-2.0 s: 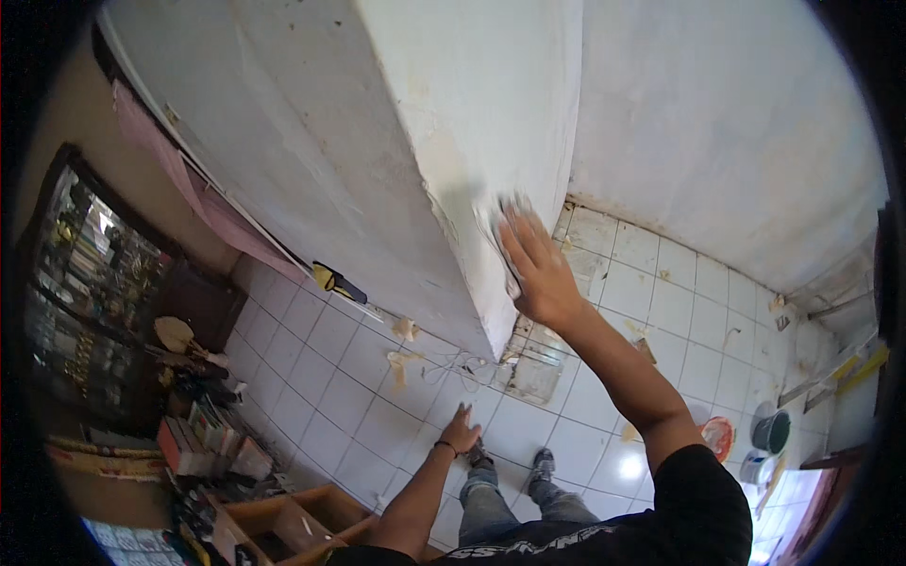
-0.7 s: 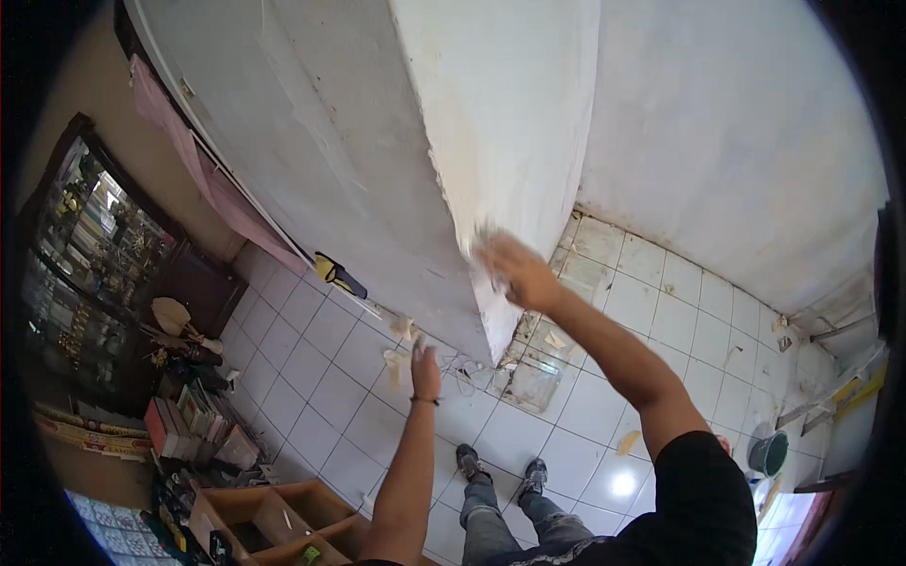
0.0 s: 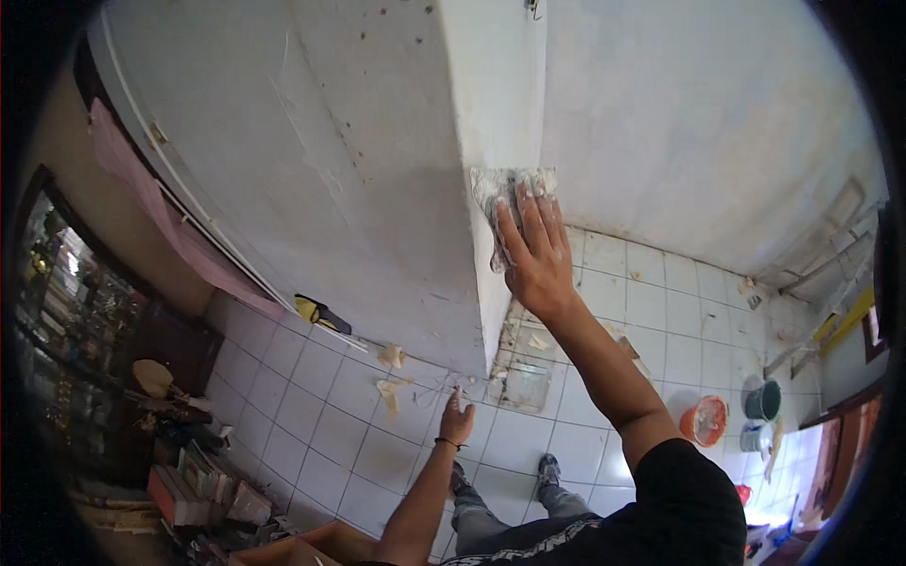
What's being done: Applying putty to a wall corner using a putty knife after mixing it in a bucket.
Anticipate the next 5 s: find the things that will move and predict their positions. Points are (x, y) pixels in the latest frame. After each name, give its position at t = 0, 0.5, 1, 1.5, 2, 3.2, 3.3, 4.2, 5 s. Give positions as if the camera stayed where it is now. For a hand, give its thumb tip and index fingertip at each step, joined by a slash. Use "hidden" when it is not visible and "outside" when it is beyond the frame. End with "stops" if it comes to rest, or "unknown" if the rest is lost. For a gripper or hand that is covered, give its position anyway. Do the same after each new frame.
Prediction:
wide putty scraper: (510, 195) (486, 297) (474, 217) (490, 304) (480, 324) (446, 373) (465, 396) (477, 332) (469, 333)
left hand: (471, 405)/(457, 392) (416, 455)/(408, 442) (422, 448)/(414, 435) (405, 459)/(397, 445) (417, 462)/(406, 449) (416, 474)/(410, 459) (414, 477)/(407, 463) (389, 335)/(410, 338) (421, 329)/(402, 313)
right hand: (505, 241)/(493, 204) (483, 328)/(475, 305) (473, 272)/(462, 233) (498, 345)/(490, 312) (498, 347)/(481, 324) (462, 398)/(453, 376) (474, 415)/(465, 402) (480, 338)/(476, 341) (465, 350)/(472, 332)

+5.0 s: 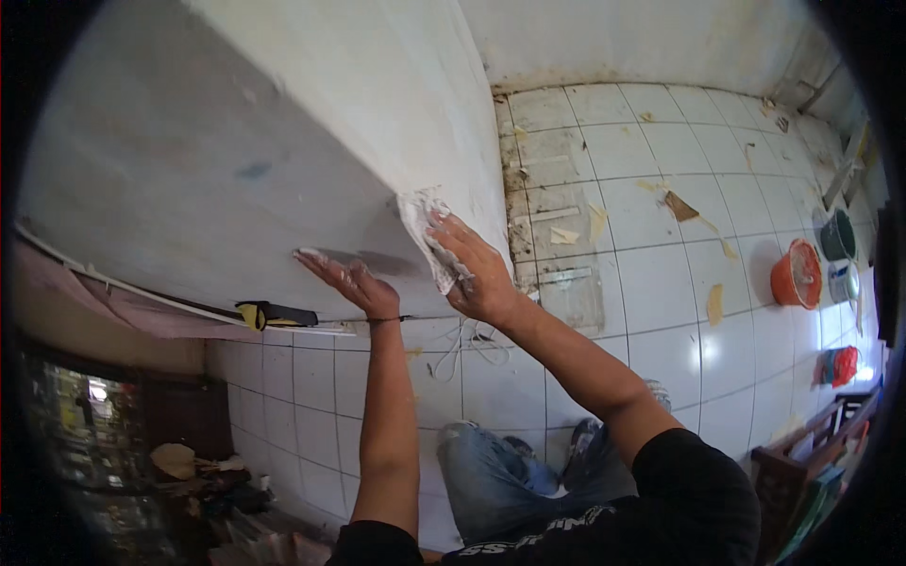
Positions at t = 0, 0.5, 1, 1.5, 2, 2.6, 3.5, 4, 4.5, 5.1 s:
wide putty scraper: (429, 233) (463, 129) (482, 202) (480, 216) (415, 168) (411, 199) (400, 235) (416, 214) outside (464, 240)
left hand: (351, 265)/(307, 251) (360, 232)/(304, 229) (367, 226)/(306, 226) (374, 227)/(311, 222) (380, 226)/(316, 220) (379, 231)/(320, 220) (384, 229)/(328, 214) (386, 233)/(333, 216) (329, 221)/(286, 213) (317, 229)/(276, 226)
right hand: (440, 271)/(428, 228) (482, 161)/(468, 142) (510, 230)/(471, 207) (466, 262)/(453, 235) (430, 226)/(393, 193) (444, 250)/(402, 224) (419, 266)/(392, 241) (431, 265)/(408, 236) outside (500, 263)/(464, 249)

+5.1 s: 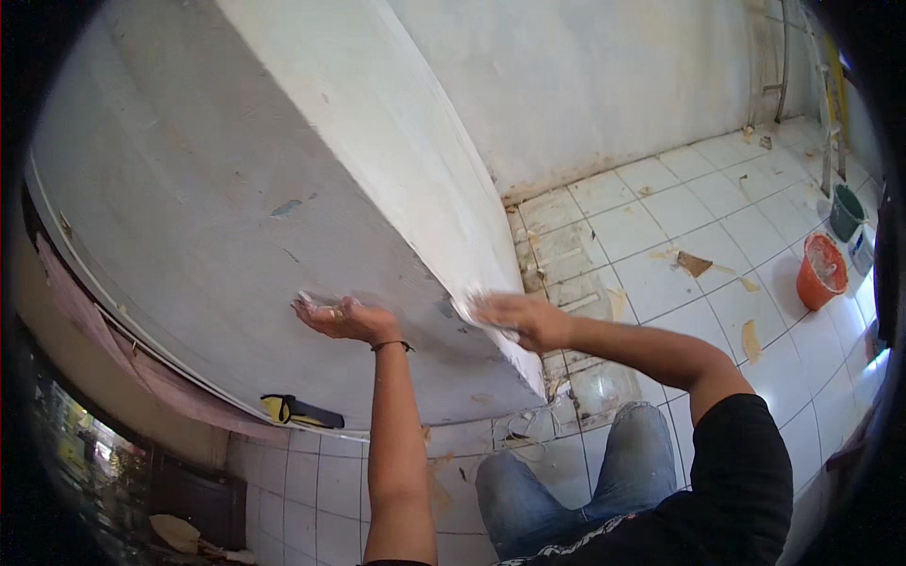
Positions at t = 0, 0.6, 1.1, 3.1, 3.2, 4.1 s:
wide putty scraper: (474, 308) (476, 342) (467, 330) (638, 344) (616, 355) (650, 340)
orange putty bucket: (821, 272) (821, 272) (821, 272) (821, 272) (808, 264) (693, 311)
left hand: (338, 294)/(302, 295) (324, 299)/(292, 303) (307, 305)/(278, 306) (628, 354)/(622, 357) (609, 364)/(602, 367) (640, 343)/(635, 349)
right hand: (513, 330)/(474, 313) (495, 373)/(480, 339) (487, 356)/(483, 342) (819, 282)/(824, 265) (798, 293)/(804, 275) (726, 345)/(721, 336)

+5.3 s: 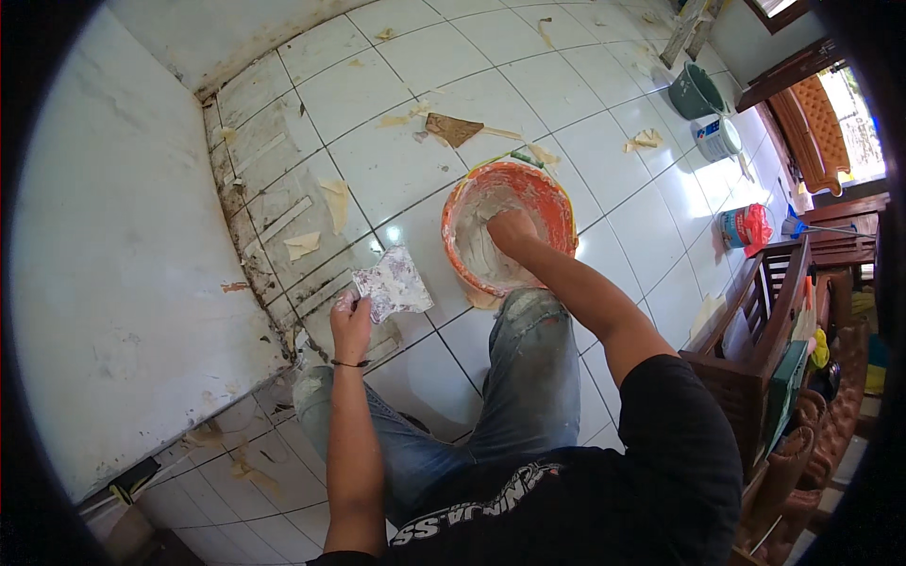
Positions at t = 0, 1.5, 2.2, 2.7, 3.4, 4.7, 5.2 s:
wide putty scraper: (389, 284) (385, 249) (368, 252) (389, 261) (327, 262) (192, 410) (165, 375)
narrow putty knife with dark handle: (488, 222) (449, 260) (455, 216) (465, 249) (394, 272) (468, 280) (468, 280)
left hand: (365, 297)/(367, 302) (354, 262)/(361, 248) (342, 275)/(344, 263) (347, 269)/(353, 261) (321, 303)/(319, 289) unknown
right hand: (500, 231)/(500, 232) (494, 277)/(483, 253) (488, 235)/(472, 230) (496, 261)/(482, 265) (388, 315)/(375, 270) (220, 416)/(208, 403) (172, 380)/(186, 362)

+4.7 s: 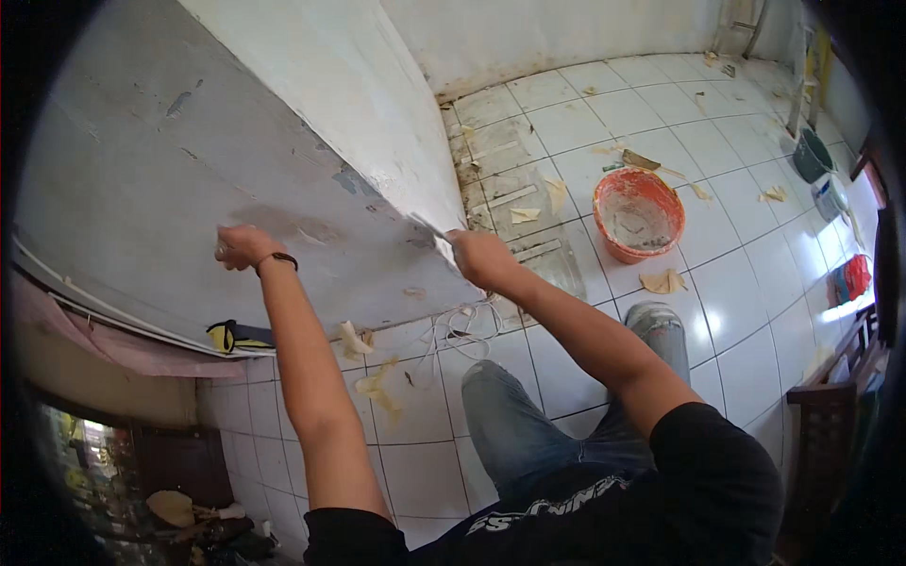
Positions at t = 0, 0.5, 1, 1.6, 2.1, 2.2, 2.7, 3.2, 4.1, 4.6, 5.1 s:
wide putty scraper: (437, 241) (445, 198) (393, 155) (442, 250) (431, 256) (447, 270) (423, 211) (475, 228) (433, 227) (456, 267) (456, 253)
left hand: (224, 227)/(229, 243) (227, 216)/(234, 231) (229, 212)/(234, 233) (221, 221)/(230, 236) (210, 227)/(215, 248) (206, 231)/(211, 253) (215, 228)/(221, 243) (214, 224)/(217, 246) (336, 265)/(339, 275) (335, 264)/(335, 274) (332, 264)/(330, 274)
right hand: (462, 252)/(453, 243) (455, 199)/(467, 198) (398, 146)/(409, 158) (475, 255)/(459, 250) (446, 287)/(436, 270) (472, 289)/(464, 279) (417, 204)/(433, 211) (474, 233)/(483, 243) (427, 218)/(444, 229) (484, 278)/(472, 269) (453, 247)/(466, 249)

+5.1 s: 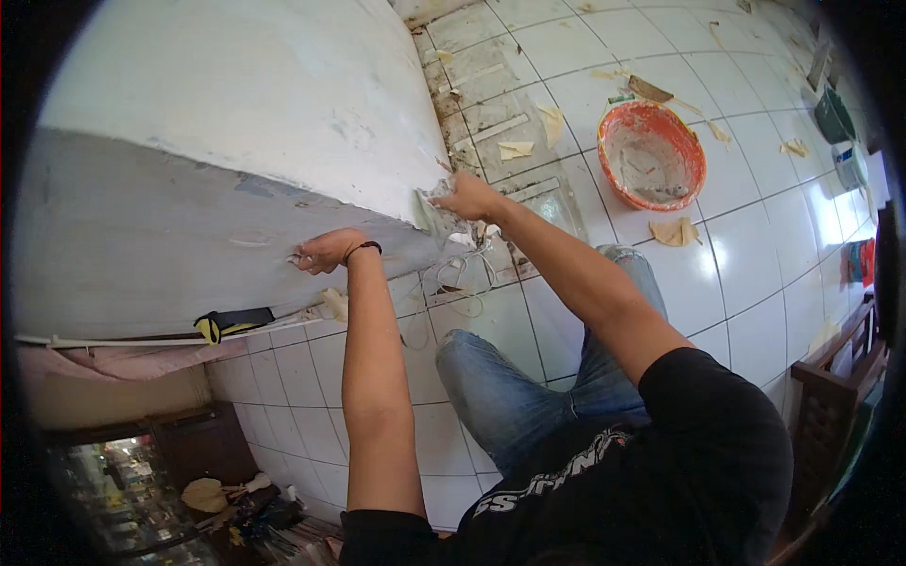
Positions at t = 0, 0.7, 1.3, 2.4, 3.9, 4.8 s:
wide putty scraper: (436, 211) (517, 149) (593, 150) (634, 175) (621, 176) (632, 184)
narrow putty knife with dark handle: (667, 191) (667, 191) (655, 184) (660, 184) (674, 186) (679, 173)
left hand: (294, 248)/(298, 254) (420, 230)/(427, 219) (601, 169)/(596, 163) (632, 189)/(624, 182) (615, 179)/(617, 176) (627, 190)/(626, 190)
right hand: (431, 205)/(449, 203) (526, 147)/(525, 157) (655, 194)/(655, 188) (667, 194)/(669, 193) (692, 201)/(686, 192) (708, 199)/(704, 193)

